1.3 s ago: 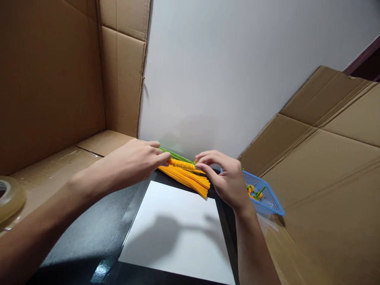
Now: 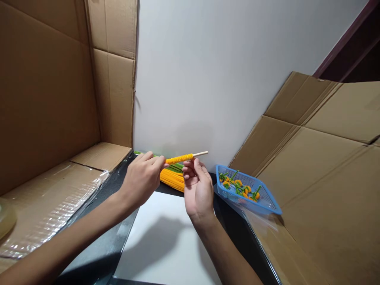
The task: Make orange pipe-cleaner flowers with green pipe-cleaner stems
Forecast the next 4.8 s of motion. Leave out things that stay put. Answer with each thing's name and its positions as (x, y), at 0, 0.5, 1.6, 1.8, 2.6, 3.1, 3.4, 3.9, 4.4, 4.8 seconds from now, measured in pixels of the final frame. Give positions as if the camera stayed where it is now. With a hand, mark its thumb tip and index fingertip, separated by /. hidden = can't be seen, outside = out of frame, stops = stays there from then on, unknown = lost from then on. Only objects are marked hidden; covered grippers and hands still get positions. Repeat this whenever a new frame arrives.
wooden stick: (185, 158) (176, 163) (189, 161) (190, 160) (188, 161) (186, 162) (185, 162) (182, 164) (179, 162) (182, 160)
coiled orange pipe cleaner: (179, 159) (174, 163) (181, 164) (182, 162) (175, 164) (173, 166) (174, 166) (173, 171) (169, 170) (173, 167)
left hand: (164, 162)/(160, 171) (158, 166)/(160, 170) (165, 171)/(168, 177) (164, 169)/(170, 167) (164, 169)/(172, 160) (167, 171)/(176, 159) (168, 172)/(177, 155) (169, 173)/(178, 155) (166, 172)/(174, 157) (173, 170)/(173, 170)
right hand: (195, 158)/(192, 159) (182, 162)/(185, 164) (194, 156)/(193, 161) (193, 156)/(193, 161) (183, 161)/(184, 163) (179, 164)/(180, 166) (177, 165)/(178, 167) (175, 167)/(177, 171) (174, 166)/(175, 171) (176, 163)/(177, 170)

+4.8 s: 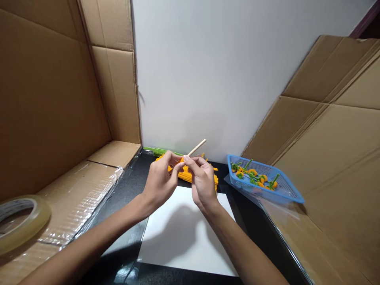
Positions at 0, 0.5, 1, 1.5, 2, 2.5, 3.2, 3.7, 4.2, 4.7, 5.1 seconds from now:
wooden stick: (191, 153) (190, 156) (190, 156) (189, 153) (183, 158) (181, 165) (247, 189) (236, 200) (226, 209) stops
coiled orange pipe cleaner: (182, 160) (181, 163) (180, 162) (181, 157) (178, 161) (172, 169) (165, 178) (165, 191) stops
left hand: (182, 163)/(182, 163) (185, 161)/(180, 169) (187, 161)/(180, 165) (179, 161)/(178, 158) (175, 162)/(181, 159) (173, 160)/(170, 171) (167, 178)/(166, 177) (170, 197)/(168, 186) (166, 196)/(166, 185) (165, 196)/(166, 190) (163, 193)/(164, 187)
right hand: (185, 155)/(187, 162) (183, 159)/(186, 164) (183, 158)/(187, 163) (193, 149)/(189, 150) (184, 158)/(183, 158) (182, 165)/(179, 169) (224, 181)/(223, 185) (210, 202)/(206, 196) (181, 163)/(179, 161) (183, 155)/(183, 156) (191, 141)/(190, 140)

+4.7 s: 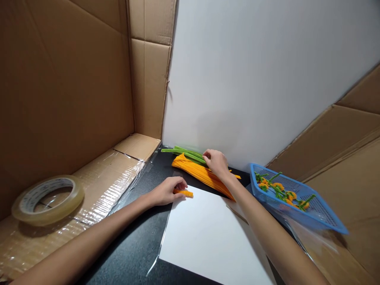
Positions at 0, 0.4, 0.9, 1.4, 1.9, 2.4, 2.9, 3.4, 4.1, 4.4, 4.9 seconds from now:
coiled orange pipe cleaner: (185, 193) (186, 192) (189, 191) (200, 202) (197, 205) (196, 197) (195, 192) (190, 183) (188, 185) (190, 190) (188, 187)
green pipe cleaner: hidden (204, 132) (212, 179) (215, 192) (208, 196) (224, 214) (222, 209) (262, 227) (227, 193) (225, 195) (217, 193)
left hand: (186, 196)/(186, 190) (183, 192)/(184, 186) (188, 192)/(185, 185) (200, 206)/(200, 202) (202, 209)/(200, 205) (197, 202)/(194, 200) (195, 196)/(190, 196) (191, 186)/(189, 184) (189, 185)/(189, 185) (193, 193)/(193, 189) (192, 190)/(192, 188)
right hand: (204, 156)/(203, 157) (218, 143)/(216, 142) (202, 179)/(202, 178) (208, 204)/(206, 207) (213, 205)/(208, 207) (229, 214)/(229, 220) (213, 202)/(213, 201) (204, 181)/(201, 182) (208, 184)/(204, 188) (205, 188)/(203, 193) (198, 187)/(197, 190)

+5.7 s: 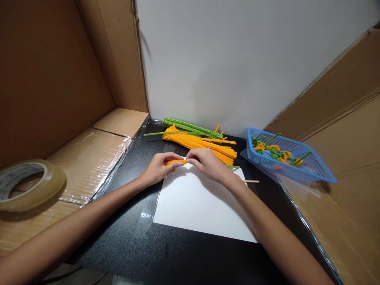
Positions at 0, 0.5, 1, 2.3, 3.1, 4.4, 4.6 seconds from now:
coiled orange pipe cleaner: (176, 162) (179, 161) (178, 158) (185, 155) (184, 159) (183, 161) (184, 154)
green pipe cleaner: (205, 163) (203, 160) (198, 157) (200, 150) (196, 156) (195, 157) (198, 152)
left hand: (183, 163)/(184, 160) (181, 164)/(183, 160) (179, 161)/(181, 157) (180, 160)/(179, 156) (180, 162)/(180, 157) (180, 162)/(179, 158) (178, 154)/(175, 151)
right hand: (189, 159)/(187, 163) (194, 157)/(191, 161) (196, 157)/(196, 159) (197, 150)/(200, 154) (195, 155)/(198, 158) (194, 157)/(195, 161) (196, 154)/(198, 157)

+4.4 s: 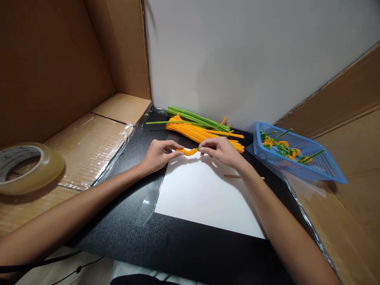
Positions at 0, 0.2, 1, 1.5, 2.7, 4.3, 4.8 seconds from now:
coiled orange pipe cleaner: (187, 152) (189, 145) (186, 149) (190, 148) (195, 149) (150, 139) (159, 149)
green pipe cleaner: (200, 149) (203, 144) (220, 159) (226, 167) (206, 166) (164, 172) (165, 184)
left hand: (185, 153)/(183, 149) (182, 145)/(179, 142) (181, 145)/(178, 149) (185, 147)/(181, 145) (186, 143)/(186, 146) (148, 125)/(146, 125) (163, 129)/(164, 131)
right hand: (199, 149)/(200, 153) (201, 146)/(203, 150) (184, 151)/(178, 149) (185, 149)/(179, 148) (181, 148)/(192, 142) (165, 197)/(153, 189) (186, 151)/(182, 140)

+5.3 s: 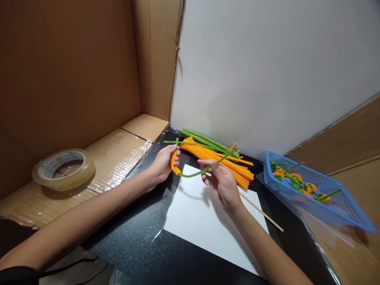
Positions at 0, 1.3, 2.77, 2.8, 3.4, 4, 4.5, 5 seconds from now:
coiled orange pipe cleaner: (173, 163) (182, 181) (190, 169) (190, 169) (194, 161) (194, 163) (192, 160) (195, 164)
green pipe cleaner: (196, 174) (197, 193) (201, 188) (201, 189) (203, 179) stops
left hand: (178, 146)/(179, 148) (200, 169)/(194, 170) (198, 169)/(196, 164) (198, 169)/(196, 164) (197, 164)/(192, 157) (198, 165)/(191, 159) (195, 163)/(190, 158) (195, 167)/(193, 162)
right hand: (210, 161)/(198, 163) (204, 175)/(199, 177) (207, 170)/(198, 169) (206, 170)/(198, 170) (213, 166)/(204, 168) (210, 167)/(204, 164) (211, 160)/(210, 160) (210, 165)/(203, 166)

